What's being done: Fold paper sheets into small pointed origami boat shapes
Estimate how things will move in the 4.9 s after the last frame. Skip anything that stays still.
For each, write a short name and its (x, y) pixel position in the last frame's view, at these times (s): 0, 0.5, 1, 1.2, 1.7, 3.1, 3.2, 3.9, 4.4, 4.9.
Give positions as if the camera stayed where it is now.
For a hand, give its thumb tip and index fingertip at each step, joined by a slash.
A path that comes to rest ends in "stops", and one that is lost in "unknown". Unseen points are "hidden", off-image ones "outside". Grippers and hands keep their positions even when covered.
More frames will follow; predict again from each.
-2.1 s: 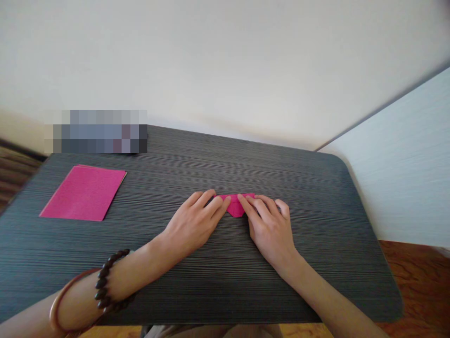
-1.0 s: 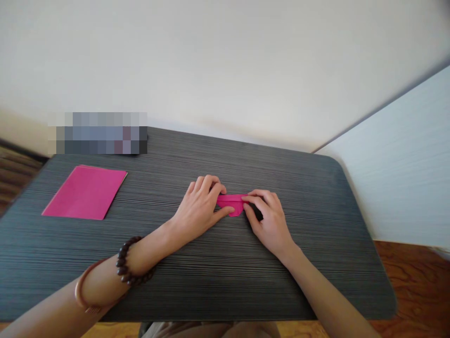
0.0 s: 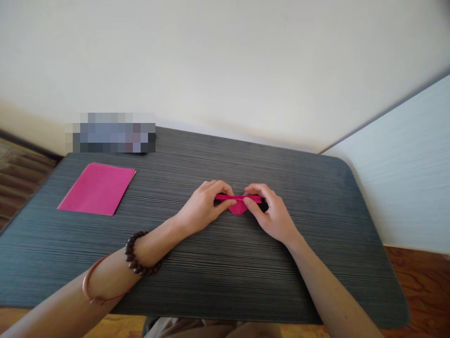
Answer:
left hand: (234, 202)/(232, 198) (236, 200)/(238, 196) (231, 193)/(234, 189) (226, 195)/(232, 189) (221, 208)/(230, 204) (225, 201)/(221, 201) (225, 199)/(221, 200) (219, 198)/(236, 195) (214, 199)/(241, 203) (217, 200)/(240, 203)
right hand: (246, 202)/(246, 193) (249, 202)/(248, 191) (255, 197)/(247, 189) (257, 199)/(248, 194) (255, 207)/(247, 203) (256, 202)/(258, 204) (256, 201)/(258, 203) (257, 200)/(258, 199) (258, 200)/(258, 200) (247, 203)/(250, 197)

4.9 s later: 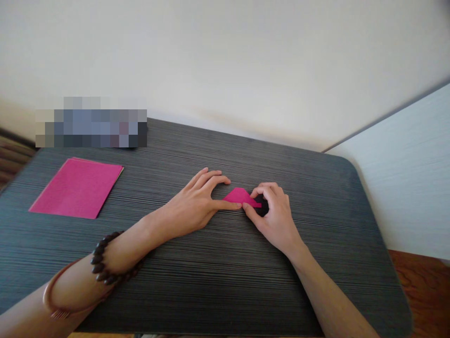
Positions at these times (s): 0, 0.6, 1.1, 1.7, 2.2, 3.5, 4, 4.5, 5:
folded pink paper boat: (239, 196) (240, 197) (238, 196) (238, 196) (237, 197) (232, 197) (233, 197) (236, 195) (247, 192)
left hand: (215, 202)/(240, 206) (214, 202)/(240, 207) (214, 201)/(238, 205) (212, 202)/(240, 207) (217, 204)/(231, 206) (203, 198)/(212, 203) (205, 204)/(214, 208) (216, 201)/(228, 185) (242, 195)/(240, 192)
right hand: (248, 205)/(251, 199) (262, 206)/(258, 198) (255, 203)/(256, 197) (247, 203)/(250, 196) (246, 203)/(250, 196) (250, 202)/(251, 192) (250, 202)/(252, 190) (253, 200)/(253, 189) (256, 198)/(254, 194)

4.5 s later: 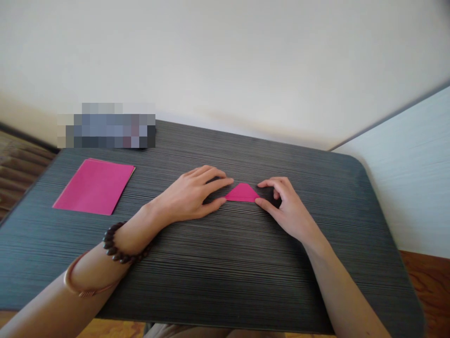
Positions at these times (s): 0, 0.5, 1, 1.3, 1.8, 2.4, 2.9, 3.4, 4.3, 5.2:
folded pink paper boat: (243, 193) (253, 190) (250, 198) (244, 192) (242, 195) (241, 197) (241, 202) (240, 197) (237, 201) (238, 202)
left hand: (223, 199)/(234, 184) (249, 193)/(247, 190) (252, 205)/(254, 199) (252, 198)/(250, 191) (252, 203)/(252, 196) (246, 201)/(253, 199) (246, 204)/(250, 201) (247, 200)/(250, 199) (249, 205)/(258, 199) (254, 212)/(259, 205)
right hand: (259, 198)/(259, 187) (262, 197)/(260, 193) (266, 200)/(271, 190) (265, 199)/(268, 193) (263, 203)/(267, 197) (262, 201)/(259, 199) (260, 202)/(258, 203) (260, 202)/(267, 192) (261, 201)/(260, 200) (260, 204)/(257, 201)

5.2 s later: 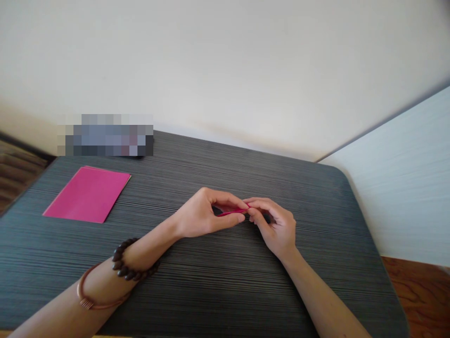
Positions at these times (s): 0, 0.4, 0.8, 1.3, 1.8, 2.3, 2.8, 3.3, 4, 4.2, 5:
folded pink paper boat: (229, 209) (223, 207) (225, 207) (228, 204) (250, 189) (240, 195) (230, 199) (229, 203) (223, 210) (218, 223) (215, 220)
left hand: (243, 219)/(249, 212) (241, 216)/(248, 211) (243, 215)/(243, 210) (242, 210)/(237, 198) (234, 200)/(225, 197) (237, 203)/(231, 190) (242, 207)/(240, 200) (243, 214)/(242, 217) (236, 219)/(243, 229) (238, 210)/(244, 223) (240, 217)/(237, 223)
right hand: (250, 211)/(247, 208) (250, 213)/(247, 210) (249, 215)/(245, 213) (253, 209)/(250, 208) (275, 196)/(271, 193) (263, 198)/(259, 197) (254, 205)/(250, 203) (253, 206)/(249, 205) (251, 220)/(246, 217) (250, 223)/(241, 222) (244, 221)/(243, 219)

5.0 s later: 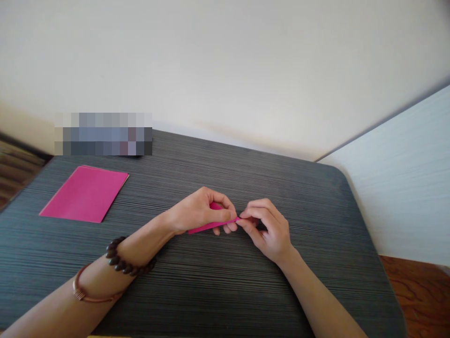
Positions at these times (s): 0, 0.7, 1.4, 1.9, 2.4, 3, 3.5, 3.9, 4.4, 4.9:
folded pink paper boat: (213, 221) (221, 208) (230, 199) (247, 196) (248, 198) (246, 198) (248, 203) (248, 201) (249, 197) (249, 195)
left hand: (238, 217)/(234, 224) (238, 213)/(237, 215) (238, 209)/(236, 202) (235, 198)/(224, 187) (230, 195)/(225, 193) (230, 196)/(227, 191) (226, 196)/(228, 195) (228, 194)/(227, 195) (228, 193)/(226, 189) (222, 199)/(230, 197)
right hand: (242, 222)/(241, 219) (245, 215)/(244, 218) (253, 208)/(252, 213) (252, 209)/(250, 199) (253, 207)/(250, 203) (257, 207)/(253, 204) (260, 206)/(254, 202) (257, 206)/(252, 204) (252, 207)/(255, 194) (256, 205)/(259, 187)

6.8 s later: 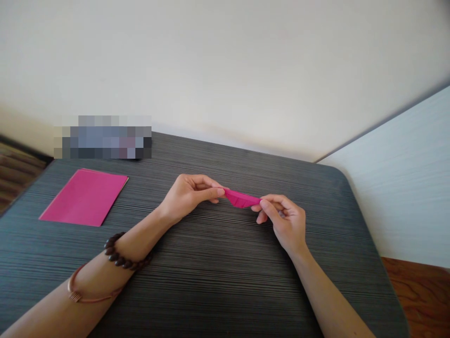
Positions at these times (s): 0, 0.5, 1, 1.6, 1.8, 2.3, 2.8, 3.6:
left hand: (224, 191)/(222, 192) (225, 190)/(222, 190) (228, 195)/(226, 194) (228, 192)/(230, 194) (228, 188)/(229, 187) (234, 194)/(234, 178) (239, 205)/(242, 187) (238, 208)/(240, 191)
right hand: (262, 203)/(261, 199) (260, 201)/(258, 205) (260, 201)/(258, 200) (264, 199)/(260, 202) (265, 204)/(260, 202) (245, 220)/(242, 213) (240, 217)/(241, 220) (240, 217)/(240, 221)

